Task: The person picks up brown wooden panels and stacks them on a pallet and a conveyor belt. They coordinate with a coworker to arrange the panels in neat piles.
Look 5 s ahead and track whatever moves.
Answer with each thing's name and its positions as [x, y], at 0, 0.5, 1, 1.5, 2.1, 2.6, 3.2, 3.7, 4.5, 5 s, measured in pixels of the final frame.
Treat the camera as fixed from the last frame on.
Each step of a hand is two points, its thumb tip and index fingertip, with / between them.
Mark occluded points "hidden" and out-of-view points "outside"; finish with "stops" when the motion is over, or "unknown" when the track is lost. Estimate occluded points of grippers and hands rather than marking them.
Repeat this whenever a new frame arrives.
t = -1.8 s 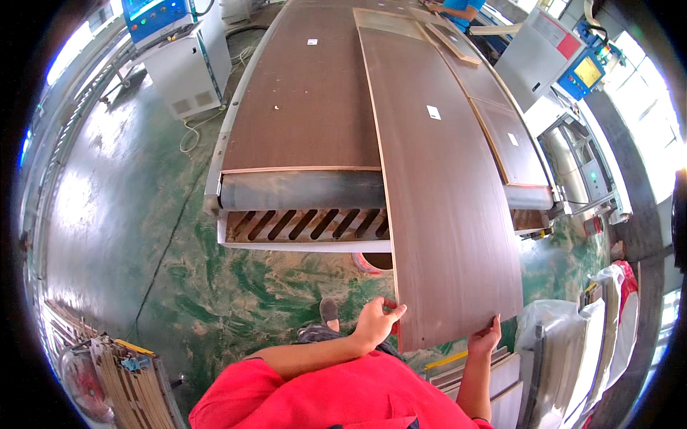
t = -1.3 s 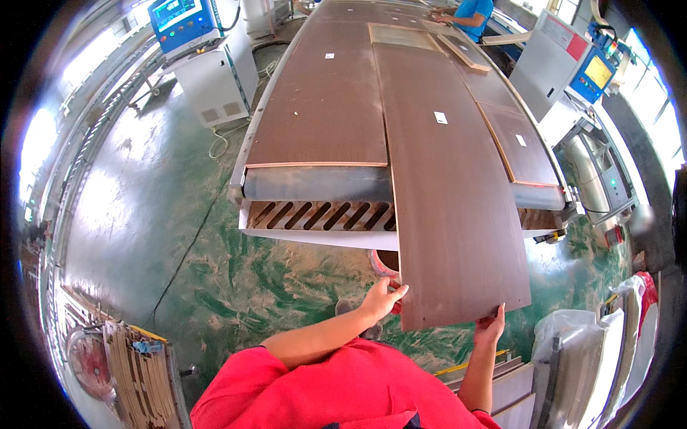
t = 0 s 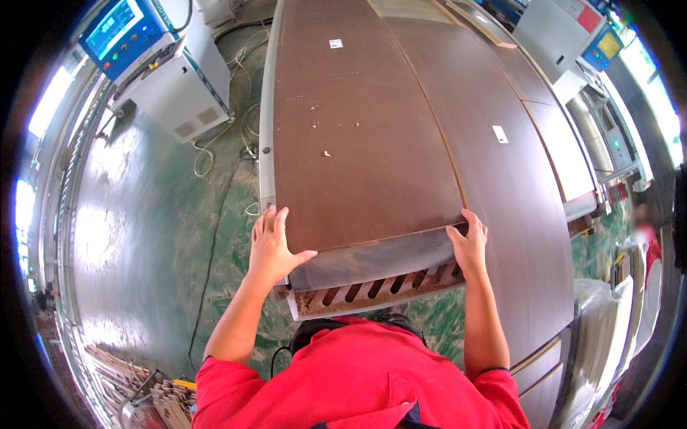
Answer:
brown wooden panel with white label and drilled holes: [354, 113] [352, 107] [348, 101] [359, 91] [399, 92] [430, 103] [477, 153] [504, 186] [526, 208] [521, 204]
left hand: [310, 255]/[284, 208] [315, 256]/[295, 219] [304, 250]/[278, 225] [312, 243]/[280, 216] [412, 244]/[382, 222] [432, 241]/[416, 222] [424, 175]/[428, 176] [456, 227]/[457, 226] [485, 249]/[477, 255] [485, 268]/[474, 276]
right hand: [452, 230]/[466, 212] [452, 218]/[468, 206] [467, 207]/[473, 195] [504, 190]/[494, 188] [496, 197]/[488, 187] [513, 210]/[518, 211] [556, 271]/[558, 267] [545, 326]/[547, 324] [550, 344]/[552, 340] [549, 338]/[550, 330]

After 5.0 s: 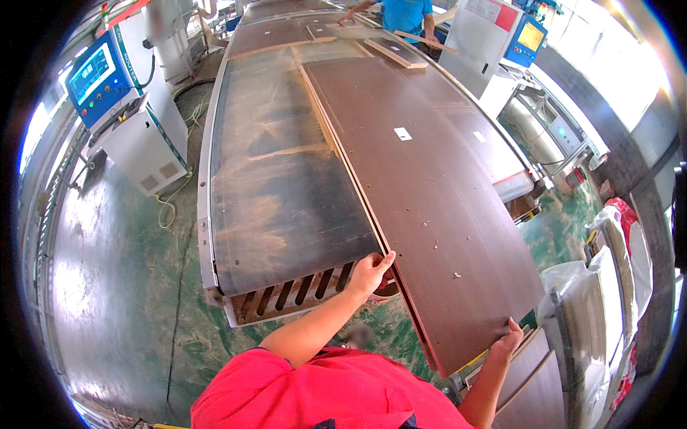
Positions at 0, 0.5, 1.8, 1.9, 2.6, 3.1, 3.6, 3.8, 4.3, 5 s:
brown wooden panel with white label and drilled holes: [427, 193] [426, 198] [442, 227] [440, 235] [439, 270] [458, 313] [455, 299] [447, 294] [448, 285] [489, 297]
left hand: [393, 254]/[389, 266] [399, 270]/[406, 283] [421, 330]/[423, 327] [416, 341]/[418, 347] [373, 253]/[374, 259] [383, 312]/[388, 312] [349, 248]/[354, 251] [341, 246]/[340, 250] [334, 237]/[329, 246] [350, 254]/[352, 250]
right hand: [510, 321]/[510, 314] [511, 318]/[508, 312] [504, 358]/[492, 355] [507, 374]/[495, 369] [509, 400]/[498, 396] [532, 404]/[521, 404] [517, 396]/[503, 395] [516, 394]/[500, 393] [529, 382]/[516, 385] [563, 389]/[553, 383]

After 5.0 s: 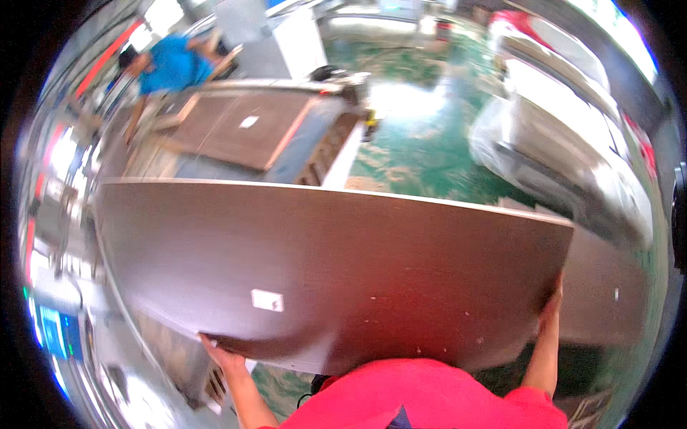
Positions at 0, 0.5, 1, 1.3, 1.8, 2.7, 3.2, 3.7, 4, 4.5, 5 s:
brown wooden panel with white label and drilled holes: [327, 279] [436, 202] [502, 117] [516, 104] [542, 99] [581, 112] [623, 148] [644, 170] [653, 186] [662, 203] [668, 209]
left hand: [199, 332]/[213, 319] [212, 223]/[232, 204] [371, 66]/[386, 67] [413, 47]/[423, 52] [443, 29]/[444, 36] [514, 42]/[515, 48] [576, 74]/[576, 80] [613, 108]/[612, 114] [628, 128]/[626, 134] [643, 152]/[640, 156] [657, 170]/[652, 172]
right hand: [562, 273]/[547, 267] [584, 297]/[575, 279] [581, 331]/[579, 317] [584, 311]/[579, 300] [605, 236]/[599, 235] [620, 236]/[614, 237] [639, 268]/[634, 269] [653, 284]/[649, 285] [658, 292]/[655, 293] [666, 298]/[663, 298] unknown

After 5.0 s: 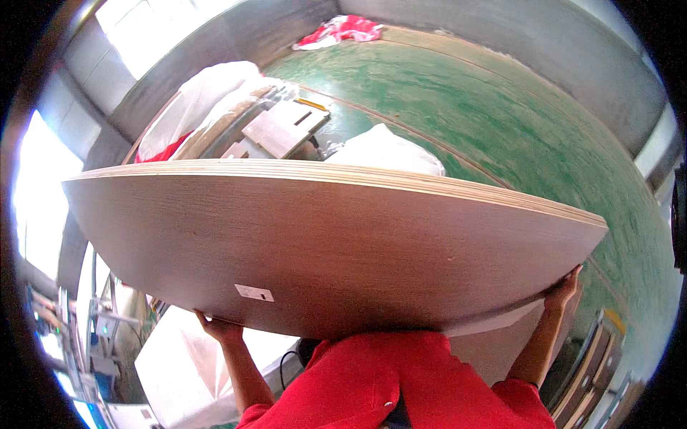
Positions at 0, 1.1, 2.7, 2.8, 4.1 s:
brown wooden panel with white label and drilled holes: [322, 252] [334, 216] [385, 228] [387, 230] [371, 228]
left hand: [195, 308]/[213, 291] [274, 318]/[286, 301] [344, 331]/[356, 319] [343, 331]/[355, 319] [335, 312]/[349, 316]
right hand: [581, 270]/[569, 258] [556, 121]/[547, 127] [526, 102]/[513, 109] [526, 103]/[520, 112] [449, 121]/[457, 130]

